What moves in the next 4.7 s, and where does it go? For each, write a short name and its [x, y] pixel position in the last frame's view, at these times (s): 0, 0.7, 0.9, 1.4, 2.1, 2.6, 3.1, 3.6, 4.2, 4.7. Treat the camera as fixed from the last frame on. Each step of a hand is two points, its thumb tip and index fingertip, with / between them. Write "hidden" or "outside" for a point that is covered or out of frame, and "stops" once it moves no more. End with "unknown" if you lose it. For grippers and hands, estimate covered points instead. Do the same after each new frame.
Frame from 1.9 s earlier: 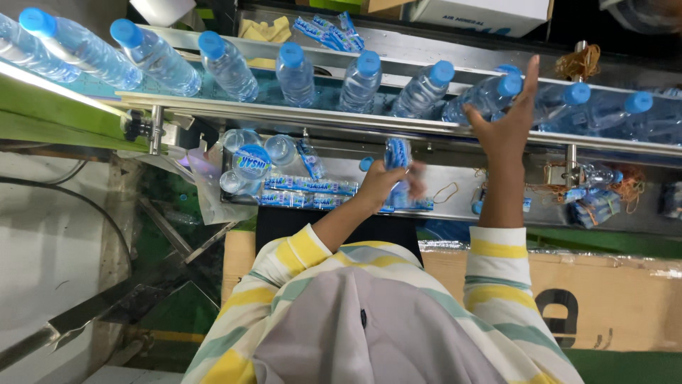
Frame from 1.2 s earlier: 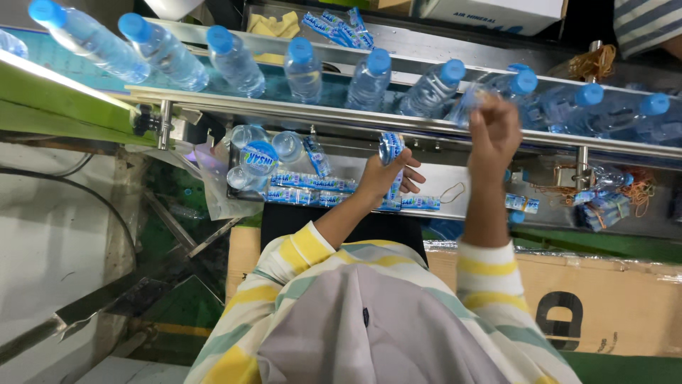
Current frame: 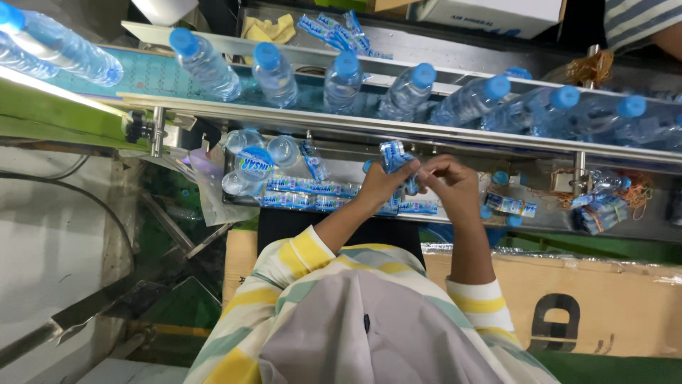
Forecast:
stack of blue bottle labels: [397, 169] [393, 178] [396, 175] [393, 168] [387, 172] [388, 168] [379, 174] [372, 163] [376, 164] [371, 167]
left hand: [420, 161]/[402, 167] [405, 177]/[415, 187] [410, 174]/[412, 157] [415, 164]/[411, 176] [407, 175]/[414, 168] [416, 161]/[403, 167] [393, 154]/[403, 177] [386, 158]/[397, 167] [399, 157]/[391, 172] [383, 161]/[394, 173]
right hand: [413, 176]/[420, 170] [475, 88]/[492, 66] [485, 99]/[542, 73] [412, 173]/[416, 172] [461, 95]/[520, 56] [407, 171]/[421, 153] [418, 101]/[422, 95] [398, 88]/[443, 46] [393, 172]/[400, 165] [388, 72]/[391, 69]

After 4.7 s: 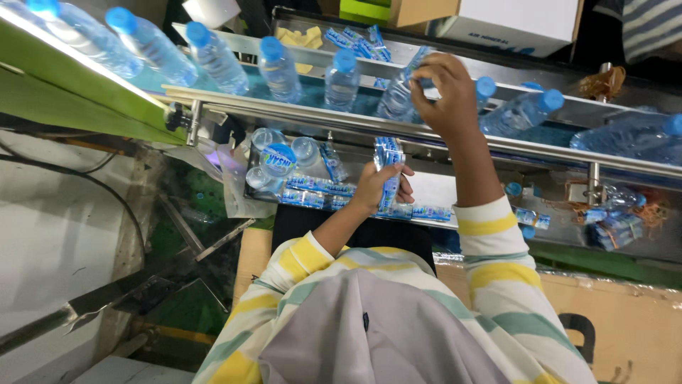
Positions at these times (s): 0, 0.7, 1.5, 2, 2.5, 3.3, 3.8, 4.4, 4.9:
stack of blue bottle labels: [389, 171] [399, 166] [391, 164] [386, 168] [398, 164] [395, 172] [398, 172] [415, 158] [419, 165]
blue label sleeve: hidden hidden [419, 161] [462, 94] hidden hidden hidden hidden hidden
blue label sleeve: hidden hidden hidden hidden hidden [479, 141] [502, 89] hidden hidden
left hand: [401, 165]/[411, 177] [413, 167]/[418, 158] [406, 153]/[408, 169] [398, 158]/[410, 170] [414, 164]/[412, 168] [411, 169]/[416, 181] [405, 183]/[420, 176] [436, 160]/[436, 162] [434, 157]/[438, 174]
right hand: [412, 78]/[414, 75] [440, 105]/[506, 53] [426, 156]/[433, 154] [439, 100]/[470, 66] [419, 170]/[432, 152] [491, 141]/[491, 139] [493, 88]/[508, 73] [511, 121]/[596, 102] [492, 144]/[503, 146]

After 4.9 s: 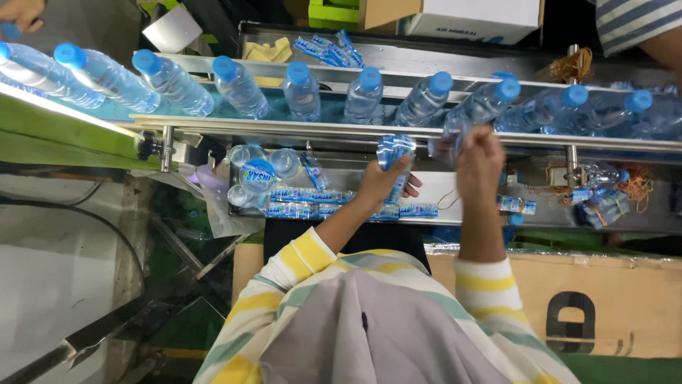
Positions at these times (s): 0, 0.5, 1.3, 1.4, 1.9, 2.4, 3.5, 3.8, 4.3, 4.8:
stack of blue bottle labels: [395, 163] [386, 159] [358, 189] [357, 185] [384, 194] [379, 194] [395, 171] [403, 171] [397, 171] [421, 156]
blue label sleeve: [452, 143] [494, 79] hidden hidden hidden hidden hidden hidden hidden hidden
left hand: [409, 155]/[415, 170] [399, 163]/[409, 154] [366, 201]/[379, 180] [368, 190]/[372, 169] [402, 201]/[396, 204] [392, 192]/[402, 203] [416, 182]/[418, 175] [426, 182]/[417, 186] [414, 171]/[421, 182] [438, 171]/[441, 150]
right hand: [461, 137]/[472, 138] [481, 78]/[491, 80] [516, 97]/[598, 77] [520, 90]/[610, 80] [405, 208]/[410, 202] [546, 101]/[557, 97] [552, 136]/[617, 140] [421, 196]/[428, 191] [575, 94]/[581, 95] [580, 101]/[658, 66]

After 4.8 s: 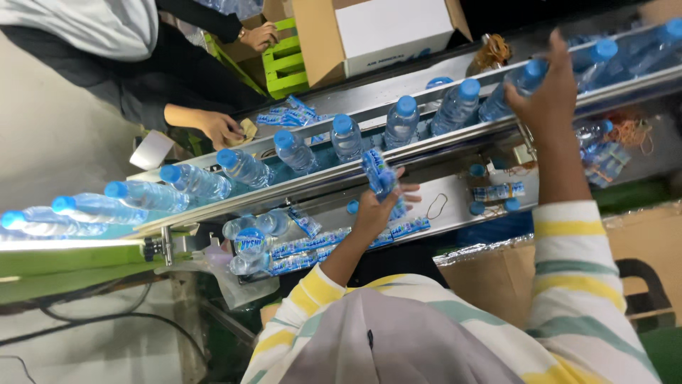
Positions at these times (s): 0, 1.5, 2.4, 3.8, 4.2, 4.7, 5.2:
stack of blue bottle labels: [383, 181] [409, 172] [429, 179] [460, 178] [434, 181] [416, 200] [398, 190]
blue label sleeve: hidden hidden hidden hidden [449, 182] [439, 97] hidden
left hand: [399, 190]/[401, 169] [427, 180]/[430, 161] [438, 195]/[448, 190] [493, 177]/[480, 168] [445, 178]/[445, 180] [425, 200]/[442, 185] [423, 172]/[414, 187]
right hand: [507, 84]/[556, 33] [518, 83]/[567, 27] [584, 119]/[586, 85] [480, 181]/[484, 172] [454, 184]/[459, 182] [426, 99]/[440, 96] [419, 174]/[427, 153]

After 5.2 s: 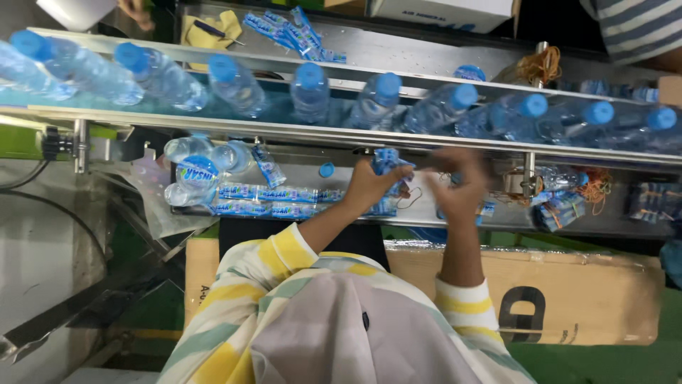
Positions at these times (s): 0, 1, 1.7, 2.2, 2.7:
stack of blue bottle labels: [389, 176] [369, 166] [346, 176] [336, 170] [321, 186]
blue label sleeve: hidden hidden hidden [352, 165] [381, 68]
left hand: [423, 168]/[406, 179] [393, 166]/[389, 165] [351, 175]/[365, 171] [363, 169]/[355, 171] [329, 163]/[344, 186]
right hand: [420, 171]/[438, 153] [414, 157]/[451, 138] [406, 95]/[424, 69] [355, 178]/[369, 159] [384, 79]/[380, 85]

